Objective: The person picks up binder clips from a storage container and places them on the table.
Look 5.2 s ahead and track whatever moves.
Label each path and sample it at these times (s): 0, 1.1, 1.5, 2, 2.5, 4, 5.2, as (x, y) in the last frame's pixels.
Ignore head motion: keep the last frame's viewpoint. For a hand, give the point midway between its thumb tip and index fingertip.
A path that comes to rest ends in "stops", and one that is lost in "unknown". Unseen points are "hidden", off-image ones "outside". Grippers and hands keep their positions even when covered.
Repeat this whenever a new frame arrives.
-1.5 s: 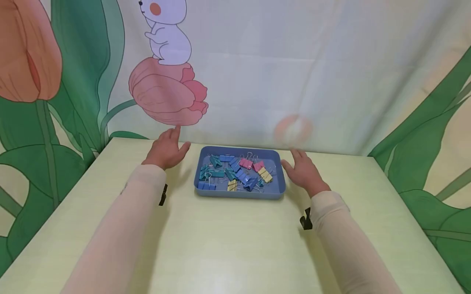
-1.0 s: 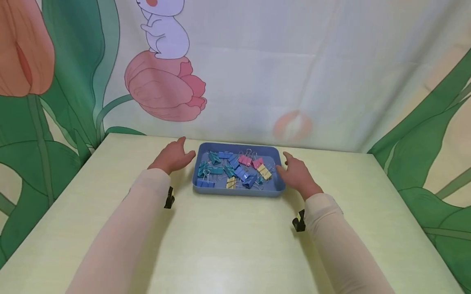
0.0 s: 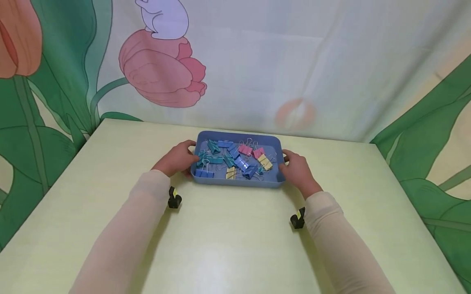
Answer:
blue plastic tray: (238, 158) (239, 168) stops
small teal binder clip: (261, 171) (261, 171) (261, 171) (261, 171) (261, 171) (284, 159) (289, 174)
left hand: (197, 150) (195, 159) stops
right hand: (271, 156) (273, 164) (273, 163) (260, 167) (254, 174) (277, 156) (281, 168)

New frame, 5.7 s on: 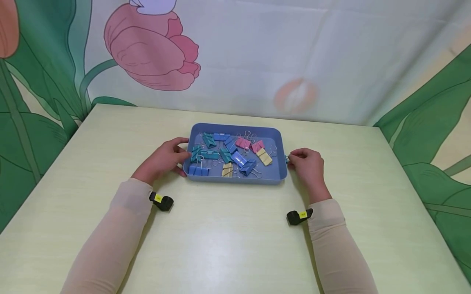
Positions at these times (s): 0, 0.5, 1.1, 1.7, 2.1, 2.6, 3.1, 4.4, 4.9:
yellow binder clip: (264, 157) (264, 157) (264, 157) (264, 157) (264, 157) (265, 159) (273, 145) (294, 153) (293, 155)
right hand: (278, 154) (281, 150) (271, 143) (261, 145) (260, 146) (260, 147) (269, 137) (292, 143) (290, 144)

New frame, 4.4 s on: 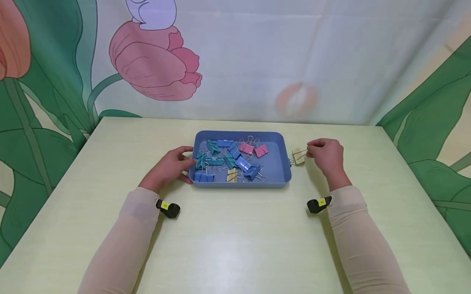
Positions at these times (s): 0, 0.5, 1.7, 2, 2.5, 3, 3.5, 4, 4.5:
blue binder clip: (252, 172) (252, 172) (252, 172) (252, 172) (252, 172) (252, 172) (251, 172) (257, 167) (270, 158)
right hand: (295, 146) (294, 147) (283, 142) (272, 145) (254, 159) (249, 165) (251, 166) (255, 161) (268, 150)

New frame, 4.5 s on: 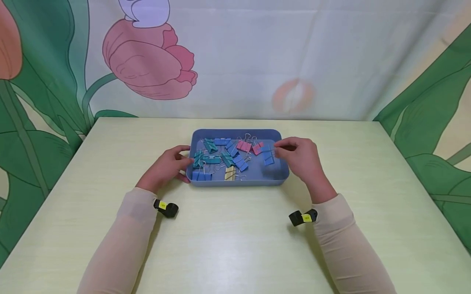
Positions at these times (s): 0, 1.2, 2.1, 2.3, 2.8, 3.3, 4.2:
blue binder clip: (268, 155) (294, 165) (291, 170) stops
right hand: (265, 148) (289, 154) (286, 158) (286, 158) (286, 152) (267, 150) (241, 154)

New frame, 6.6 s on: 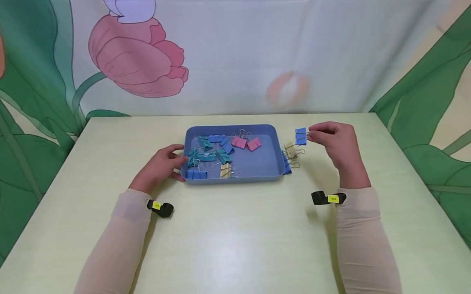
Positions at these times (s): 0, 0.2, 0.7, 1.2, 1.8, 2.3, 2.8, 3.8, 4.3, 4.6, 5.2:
blue binder clip: (301, 136) (304, 143) (307, 154) (299, 162) stops
right hand: (296, 133) (298, 138) (300, 146) (292, 154) (290, 154) (292, 145) (271, 145) (227, 155) (223, 162) (222, 166) (229, 160)

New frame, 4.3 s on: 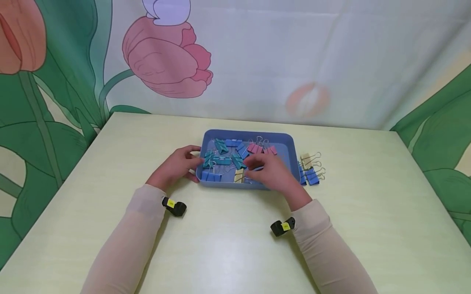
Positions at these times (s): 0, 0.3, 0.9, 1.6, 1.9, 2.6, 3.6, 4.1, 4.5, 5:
yellow binder clip: (239, 176) (239, 175) (246, 173) (282, 150) (307, 145) (329, 154) (320, 168) stops
right hand: (238, 167) (237, 170) (244, 165) (281, 143) (304, 139) (324, 144) (315, 156) (317, 152) (313, 144) (295, 146)

